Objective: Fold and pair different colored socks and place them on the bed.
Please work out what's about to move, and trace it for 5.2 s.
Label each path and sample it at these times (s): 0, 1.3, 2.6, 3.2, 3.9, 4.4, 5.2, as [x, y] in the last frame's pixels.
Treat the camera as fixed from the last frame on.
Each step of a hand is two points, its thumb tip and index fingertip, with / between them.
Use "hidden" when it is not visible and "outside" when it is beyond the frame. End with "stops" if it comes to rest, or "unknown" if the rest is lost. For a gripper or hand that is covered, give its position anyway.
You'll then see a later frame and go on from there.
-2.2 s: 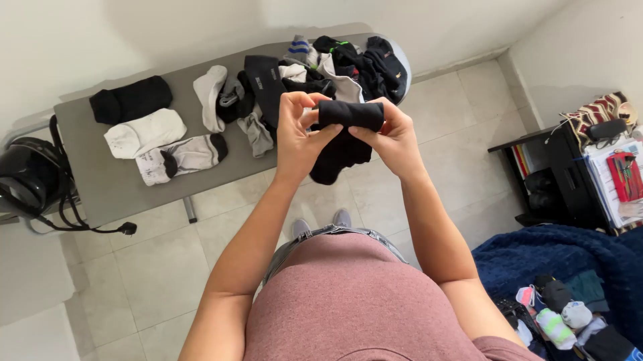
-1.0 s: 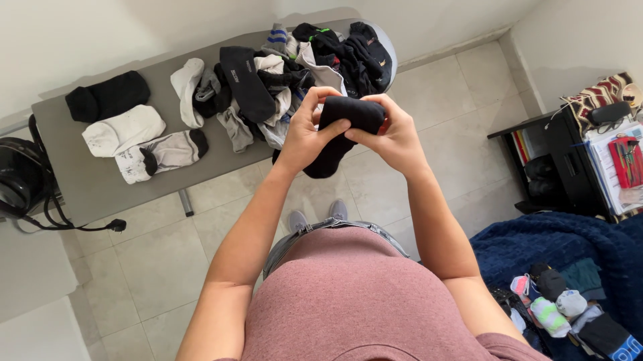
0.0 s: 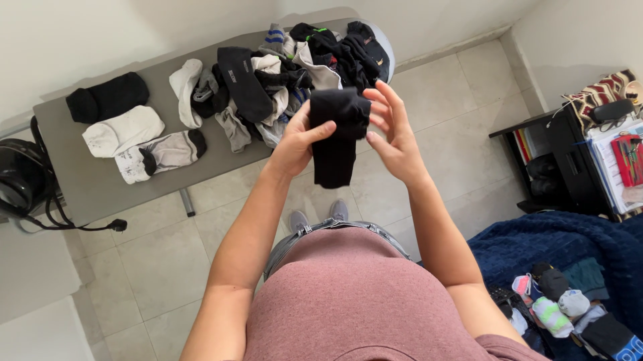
pair of black socks: [337, 130] [349, 121] [338, 134] [335, 140] [368, 159] [453, 166] [623, 144]
left hand: [335, 126]/[338, 103] [342, 128]/[327, 120] [336, 137]/[321, 126] [330, 144]/[318, 118] [335, 146]/[347, 141] [383, 140]/[404, 161] [524, 147]/[516, 149]
right hand: [367, 136]/[379, 84] [361, 126]/[359, 127] [351, 140]/[347, 139] [342, 145]/[344, 144] [377, 134]/[374, 136] [428, 133]/[422, 137] [527, 145]/[523, 149]

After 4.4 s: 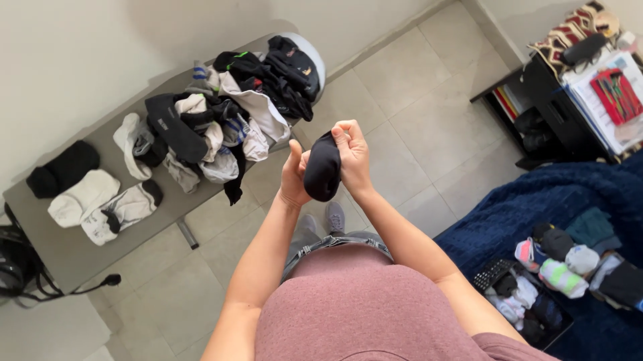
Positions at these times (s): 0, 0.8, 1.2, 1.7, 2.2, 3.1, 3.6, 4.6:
pair of black socks: [323, 166] [511, 103] [587, 107] [508, 169] [472, 189] [562, 259] [562, 259] hidden
left hand: [299, 144]/[323, 160] [445, 119]/[444, 121] [487, 111]/[473, 105] [465, 161]/[454, 163] [438, 192]/[435, 191] [472, 207]/[472, 205] [397, 162]/[397, 160] [237, 43]/[237, 45]
right hand: [337, 128]/[334, 133] [450, 116]/[452, 120] [503, 129]/[488, 129] [463, 184]/[458, 184] [451, 206]/[454, 207] [504, 249]/[509, 249] [429, 162]/[430, 158] [253, 30]/[246, 19]

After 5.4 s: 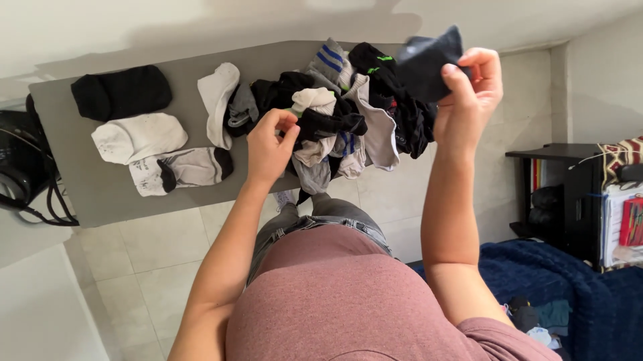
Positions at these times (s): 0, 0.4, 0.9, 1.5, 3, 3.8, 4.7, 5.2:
dark gray ankle sock with logo: [430, 66] [408, 87] [378, 113] [393, 109] stops
black sport sock with purple stripes: [327, 123] [323, 130] [262, 112] [301, 143] [285, 149] [282, 141] [338, 149] [464, 148]
left hand: [298, 126]/[294, 119] [320, 145]/[309, 129] [248, 106]/[238, 98] [289, 150]/[276, 134] [268, 136]/[256, 112] [259, 133]/[264, 89] [309, 139]/[293, 95] [399, 134]/[396, 107]
right hand: [446, 68]/[465, 63] [437, 87]/[454, 82] [389, 119]/[394, 106] [318, 137]/[320, 138] [302, 149]/[294, 109] [314, 116]/[309, 114] [375, 160]/[373, 162] [492, 150]/[484, 160]

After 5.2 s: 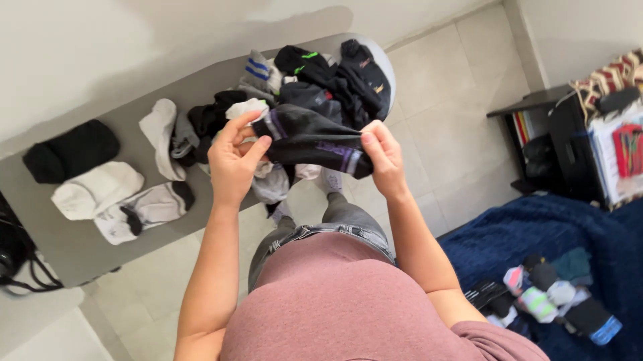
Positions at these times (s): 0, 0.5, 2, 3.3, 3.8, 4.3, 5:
dark gray ankle sock with logo: [306, 98] [306, 98] [306, 98] outside outside outside outside
black sport sock with purple stripes: [313, 140] [449, 80] [336, 75] stops
plain black sock: [354, 92] [336, 88] [330, 63] [388, 54] outside outside outside
white ankle sock: [317, 150] [317, 150] [317, 150] [317, 150] [317, 150] [317, 150] [332, 80]
left hand: [268, 139]/[258, 114] [368, 107]/[372, 99] [277, 57]/[267, 37] [360, 22]/outside [274, 86]/[275, 73] [267, 110]/[264, 103] [275, 127]/[266, 119]
right hand: [366, 134]/[364, 145] [458, 69]/[481, 57] [390, 92]/[394, 80] outside unknown

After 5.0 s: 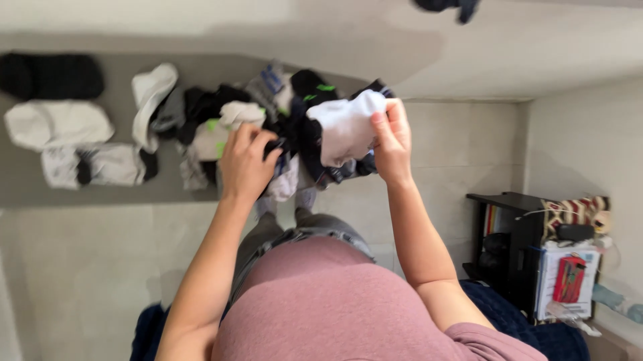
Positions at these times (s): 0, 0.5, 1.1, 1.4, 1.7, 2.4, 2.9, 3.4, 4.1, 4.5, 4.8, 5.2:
white ankle sock: [347, 126] [441, 1] [439, 15] [439, 15] [439, 15] [439, 15] hidden hidden hidden hidden hidden hidden
black sport sock with purple stripes: hidden hidden [254, 143] [254, 143] [258, 145] [258, 149] [266, 149] [273, 157] [273, 177] [266, 156] [276, 151] [274, 155]
white sock with neon green marks: [223, 128] [223, 128] [223, 128] [213, 145] [205, 143] [177, 148] stops
left hand: [278, 152]/[272, 141] [255, 152]/[248, 142] [241, 144]/[234, 124] [230, 156]/[225, 137] [243, 162]/[221, 129] [274, 170]/[254, 134] [266, 152]/[263, 132] [260, 162]/[276, 132] [255, 176]/[289, 110] [249, 131]/[257, 94] [250, 135]/[245, 101] [239, 140]/[252, 108]
right hand: [376, 112]/[375, 112] outside [265, 152]/[262, 134] [296, 130]/[295, 122] [275, 155]/[276, 135] [300, 150]/[293, 138] [282, 149]/[290, 145] [301, 141]/[301, 123] [301, 141]/[285, 117] [315, 132]/[309, 134] [348, 122]/[351, 120] [355, 113]/[355, 108]

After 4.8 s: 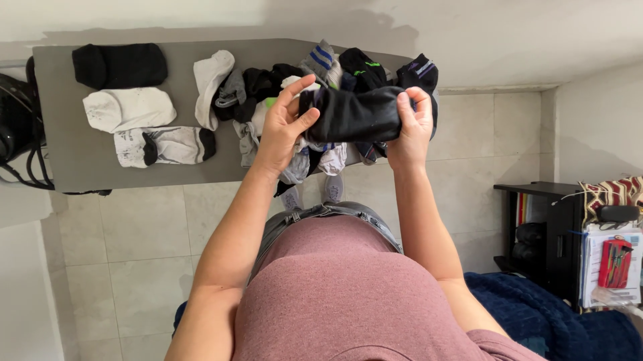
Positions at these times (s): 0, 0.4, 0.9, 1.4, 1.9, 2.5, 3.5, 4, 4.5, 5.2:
black sport sock with purple stripes: [420, 80] [420, 80] [420, 80] [420, 80] [420, 80] [414, 100] [359, 129] [348, 135] [335, 131] [319, 106]
black sport sock with purple stripes: [352, 114] [356, 114] [323, 110] [307, 110] [319, 103] [326, 102] [309, 101] [309, 101] [309, 101] hidden
left hand: [313, 108]/[307, 76] [307, 111]/[316, 82] [282, 98]/[282, 76] [285, 108]/[282, 82] [290, 116]/[277, 89] [301, 103]/[301, 90] [356, 127]/[355, 117] [338, 130]/[328, 127] [322, 114]/[321, 112] [292, 116]/[286, 101]
right hand: [403, 96]/[405, 94] [410, 87]/[411, 82] [378, 83]/[380, 76] [303, 107]/[312, 92] [310, 114]/[300, 94] [426, 105]/[435, 105] [371, 122]/[369, 119] [375, 112]/[374, 110] [350, 140]/[350, 128] [356, 94]/[364, 89]

